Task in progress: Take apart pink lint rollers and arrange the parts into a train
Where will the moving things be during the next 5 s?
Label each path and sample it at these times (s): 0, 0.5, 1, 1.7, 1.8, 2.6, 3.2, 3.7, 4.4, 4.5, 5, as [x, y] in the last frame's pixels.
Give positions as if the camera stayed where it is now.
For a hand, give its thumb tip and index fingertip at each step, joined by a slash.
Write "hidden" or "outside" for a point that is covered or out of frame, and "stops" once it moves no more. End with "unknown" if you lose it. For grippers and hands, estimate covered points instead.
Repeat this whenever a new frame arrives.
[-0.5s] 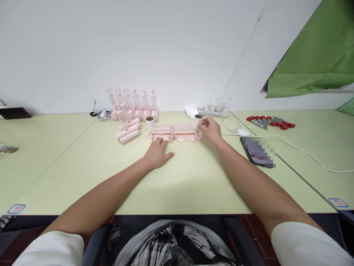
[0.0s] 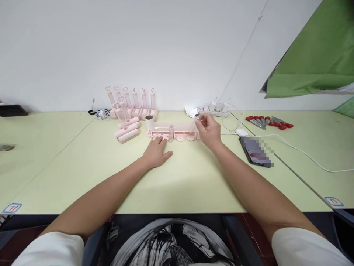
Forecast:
translucent pink roller handle: [197, 127] [188, 131] [187, 131] [186, 130] [186, 129] [186, 129] [195, 130] stops
translucent pink roller handle: [171, 132] [171, 132] [171, 132] [171, 132] [171, 132] [170, 131] [164, 129] stops
left hand: [171, 152]/[168, 143] [171, 151]/[167, 143] [170, 152]/[166, 143] [171, 152]/[167, 143] [171, 152]/[167, 143] [172, 132]/[169, 132] [165, 129]/[164, 130] [168, 131]/[165, 131] [169, 131]/[161, 125] [168, 129]/[160, 123] [129, 122]/[129, 120]
right hand: [198, 121]/[199, 118] [188, 127]/[187, 125] [187, 129]/[187, 124] [188, 131]/[185, 128] [177, 138]/[173, 137] [191, 126]/[195, 121] [194, 126]/[195, 127] [193, 129]/[194, 127] [202, 134]/[201, 130] [200, 135]/[200, 131] [198, 134]/[198, 135]

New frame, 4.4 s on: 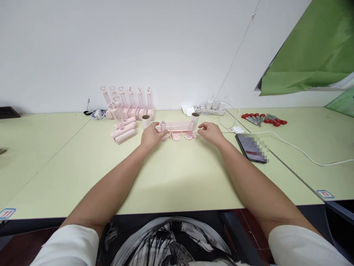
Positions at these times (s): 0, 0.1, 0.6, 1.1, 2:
pink lint roller with cover: [125, 135] [125, 135] [125, 135] [126, 133] [161, 136]
left hand: [166, 130]/[159, 124] [165, 129]/[157, 122] [126, 122]/[126, 120] [122, 125]/[112, 119] [141, 124]/[140, 128]
right hand: [200, 132]/[198, 129] [198, 133]/[197, 130] [196, 133]/[195, 133] [201, 130]/[200, 125] [161, 147]/[162, 137]

